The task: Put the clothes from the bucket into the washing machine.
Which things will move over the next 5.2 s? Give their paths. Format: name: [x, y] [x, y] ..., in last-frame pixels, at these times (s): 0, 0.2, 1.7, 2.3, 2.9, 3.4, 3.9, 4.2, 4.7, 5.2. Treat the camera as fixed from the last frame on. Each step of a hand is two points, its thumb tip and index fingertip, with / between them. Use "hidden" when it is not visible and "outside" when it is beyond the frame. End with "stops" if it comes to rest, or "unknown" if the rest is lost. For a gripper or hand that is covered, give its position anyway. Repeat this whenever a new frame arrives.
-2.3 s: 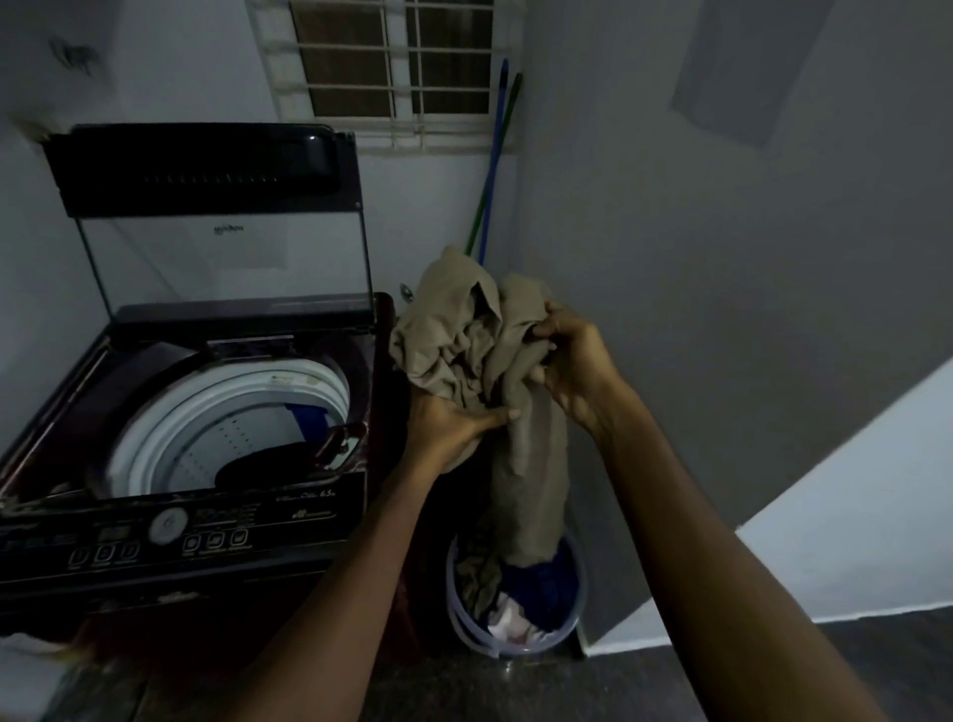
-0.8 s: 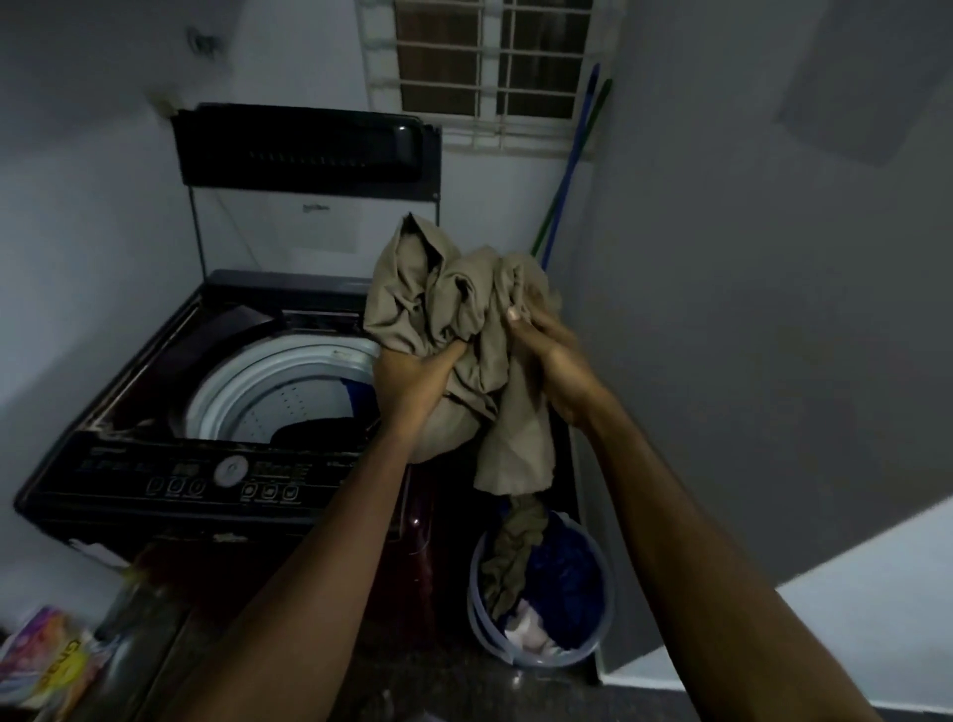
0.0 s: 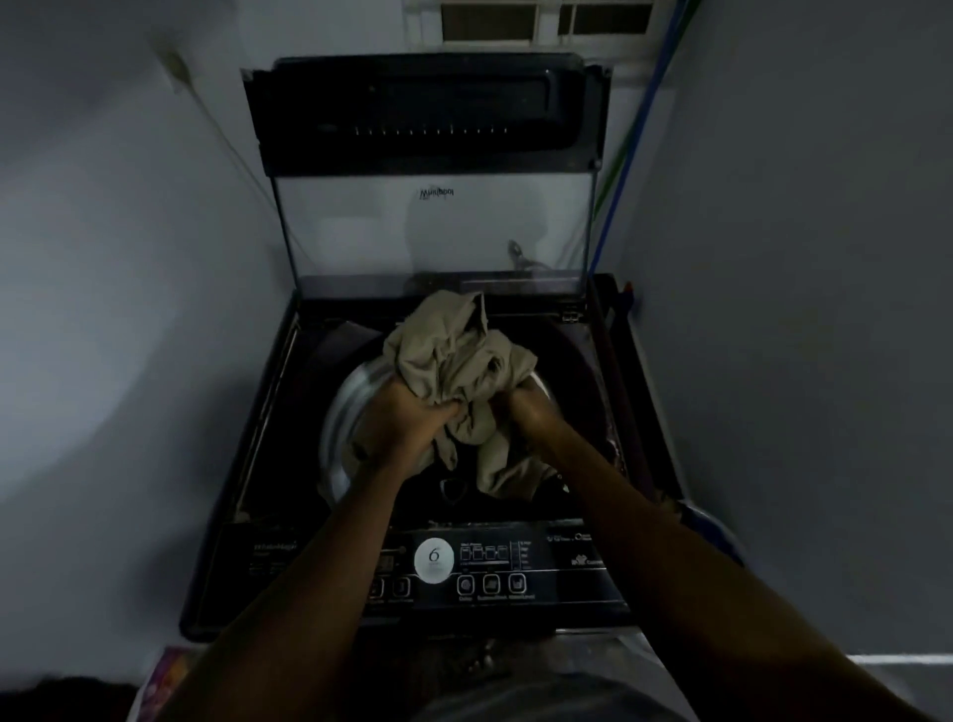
large khaki garment: [459, 380] [442, 409] [428, 454] stops
olive garment with orange label: outside outside outside outside [775, 575] [879, 586] outside hidden hidden outside
left hand: [459, 399]/[432, 379] [437, 437]/[411, 409] [799, 527]/[790, 494] [740, 557]/[736, 531] [658, 540]/[644, 523] [692, 573]/[674, 535] [779, 543]/[779, 520] [900, 530]/[942, 497] [792, 517]/[809, 445] [796, 384]/[771, 369]
right hand: [497, 387]/[485, 376] [494, 433]/[493, 419] [837, 519]/[816, 511] [799, 573]/[785, 563] [665, 529]/[662, 513] [744, 535]/[733, 529] [920, 532]/[900, 510] [861, 623]/[861, 557] [912, 483]/[894, 462] [830, 487]/[857, 401]

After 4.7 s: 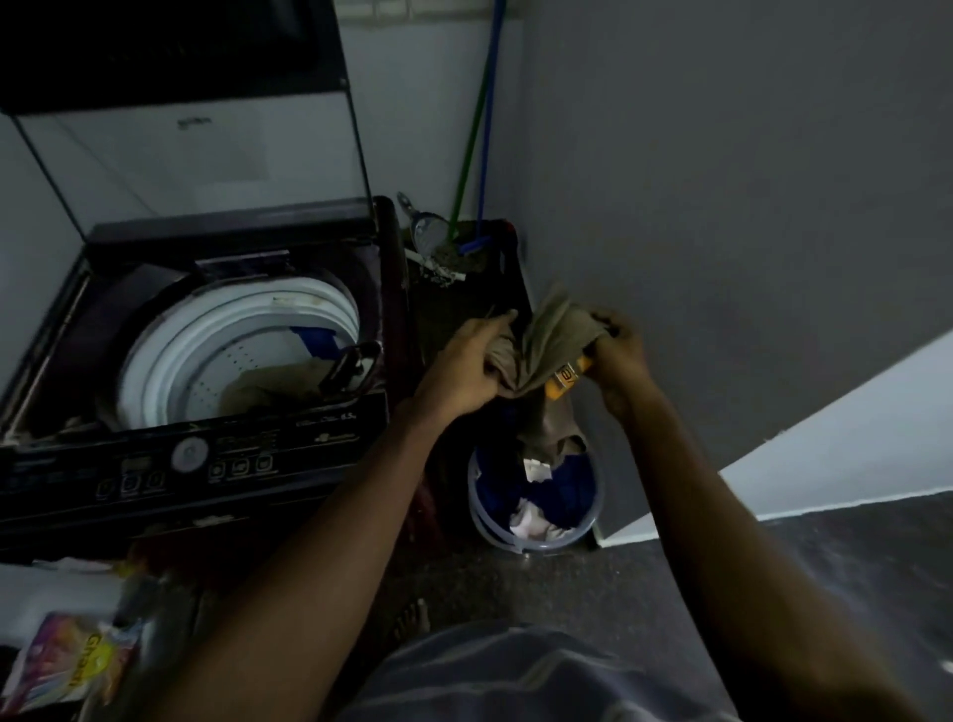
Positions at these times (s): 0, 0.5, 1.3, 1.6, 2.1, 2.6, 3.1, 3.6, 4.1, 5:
olive garment with orange label: [548, 365] [461, 290] [246, 321] [237, 370] hidden hidden hidden hidden hidden hidden
blue satin garment: [539, 488] [539, 488] [539, 488] [539, 488] [539, 488] [539, 488] [539, 488] [539, 488] [536, 458] [578, 439]
left hand: [494, 376]/[508, 316] [468, 258]/[463, 251] [257, 293]/[251, 302] [253, 366]/[254, 369] [311, 339]/[316, 333] [479, 366]/[475, 348] [545, 423]/[532, 384] [530, 462]/[522, 428] [523, 471]/[516, 453] [574, 446]/[564, 411]
right hand: [585, 335]/[576, 321] [492, 339]/[537, 272] [312, 298]/[310, 276] [297, 349]/[297, 341] [376, 333]/[364, 326] [531, 372]/[523, 366] [586, 424]/[587, 394] [555, 477]/[572, 438] [557, 464]/[554, 443] [595, 411]/[589, 398]

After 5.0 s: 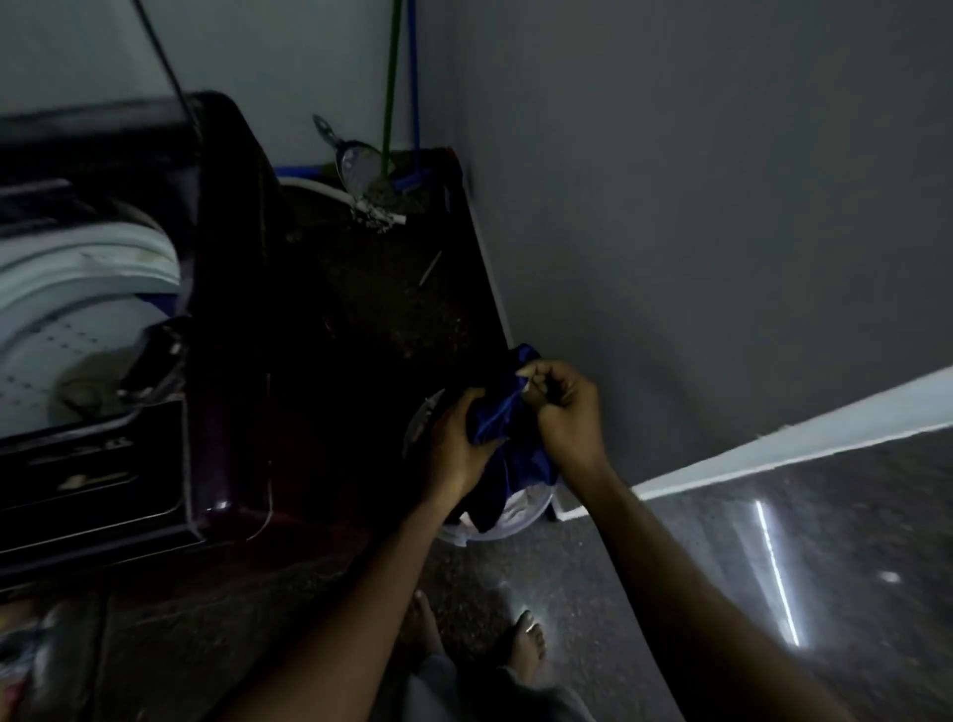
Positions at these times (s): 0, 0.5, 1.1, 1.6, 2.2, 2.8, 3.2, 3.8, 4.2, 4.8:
blue satin garment: [506, 432] [523, 331] [413, 316] [391, 289] [297, 110] [342, 240] [300, 239] [275, 96] [208, 169] [40, 255]
left hand: [504, 438]/[490, 393] [460, 281]/[469, 275] [184, 223]/[206, 204] [330, 270]/[289, 189] outside [269, 240]/[194, 95] [233, 205]/[166, 111] outside outside outside
right hand: [527, 393]/[514, 379] [537, 437]/[592, 308] [415, 239]/[422, 245] [315, 195]/[258, 94] [320, 307]/[359, 265] [282, 150]/[256, 80] [284, 130]/[196, 93] [286, 346]/[348, 218] [249, 78]/[269, 83] outside

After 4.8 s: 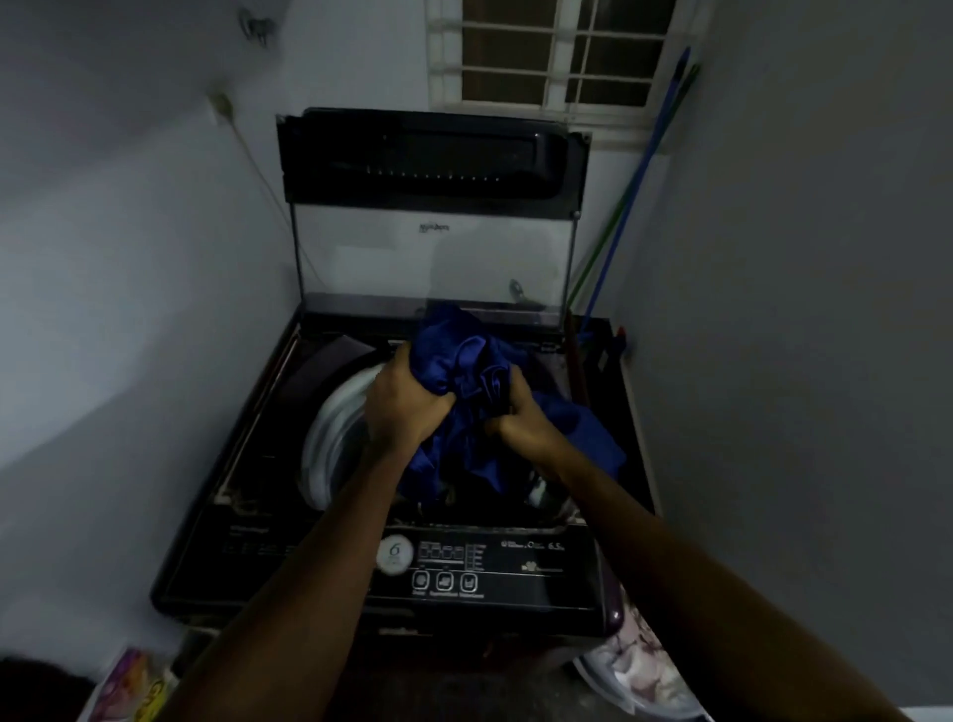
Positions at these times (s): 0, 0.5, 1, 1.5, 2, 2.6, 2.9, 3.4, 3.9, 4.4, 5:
blue satin garment: [474, 395] [452, 470] [417, 477] stops
pink striped floral garment: [633, 640] [633, 640] [633, 640] [633, 640] [633, 640] [633, 640] [633, 640] [635, 573] [703, 605] [805, 600] [757, 489]
left hand: [455, 383]/[420, 348] [433, 462]/[414, 416] [479, 447]/[469, 417] [624, 465]/[621, 439] [747, 577]/[733, 538] [704, 617]/[699, 579] [658, 603]/[656, 577] [630, 612]/[625, 588] [724, 642]/[687, 577] [818, 565]/[797, 531] [754, 464]/[732, 423]
right hand: [484, 428]/[485, 362] [489, 448]/[486, 438] [529, 445]/[517, 421] [667, 472]/[653, 446] [796, 580]/[781, 542] [750, 627]/[744, 597] [689, 627]/[685, 597] [673, 591]/[664, 579] [745, 596]/[739, 591] [888, 620]/[893, 568] [814, 535]/[808, 511]

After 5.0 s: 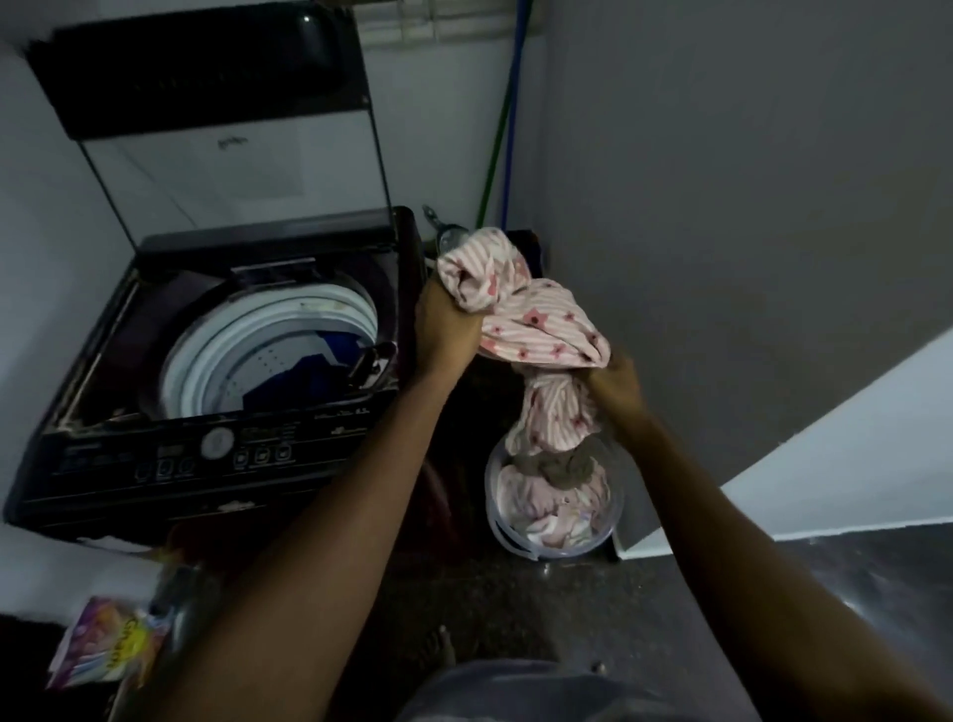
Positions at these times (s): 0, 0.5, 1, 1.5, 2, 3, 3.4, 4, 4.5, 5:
pink striped floral garment: [529, 327] [498, 302] [417, 248] [311, 281] [291, 375] stops
left hand: [486, 297]/[469, 266] [510, 342]/[474, 269] [401, 251]/[390, 256] [290, 293]/[257, 280] [254, 326]/[224, 295] [501, 371]/[490, 344] [545, 404]/[531, 380] [541, 486]/[534, 465] [535, 493]/[529, 473] [567, 484]/[550, 449]
right hand: [571, 355]/[569, 337] [521, 274]/[495, 274] [437, 332]/[457, 283] [314, 292]/[312, 283] [348, 318]/[334, 313] [545, 371]/[533, 368] [598, 417]/[587, 411] [579, 491]/[582, 481] [567, 474]/[565, 466] [598, 458]/[583, 444]

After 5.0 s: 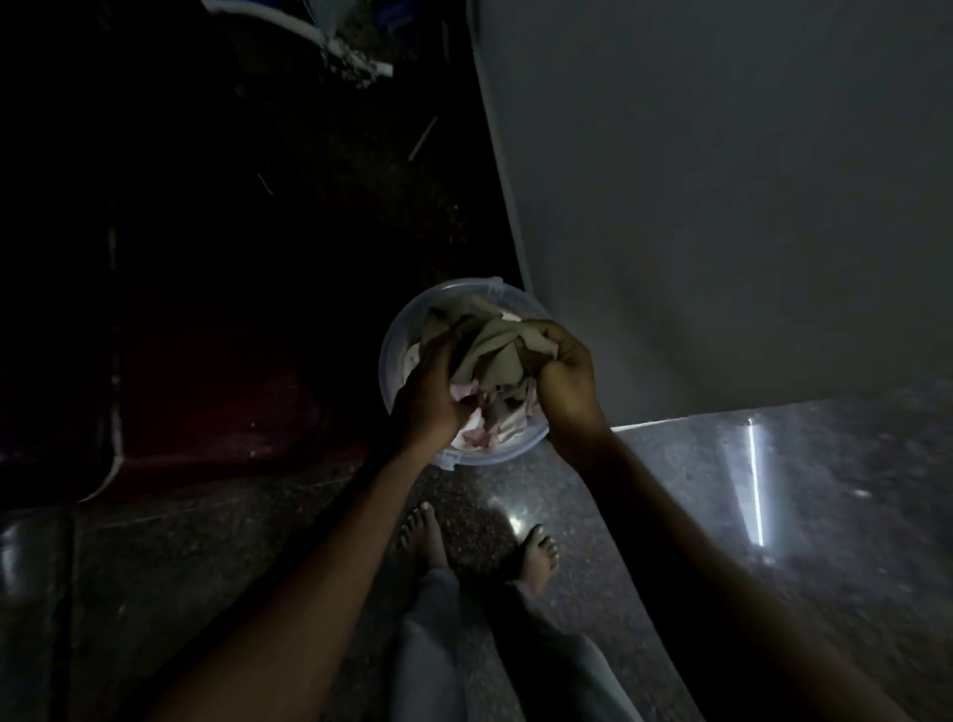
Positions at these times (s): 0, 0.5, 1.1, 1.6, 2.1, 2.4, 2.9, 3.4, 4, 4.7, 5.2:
small khaki garment: [491, 350] [528, 277] [497, 111] [309, 213] outside outside hidden hidden outside hidden hidden
left hand: [484, 394]/[458, 337] [473, 214]/[477, 175] unknown
right hand: [532, 357]/[507, 336] [604, 171]/[599, 116] [580, 210]/[534, 166] unknown

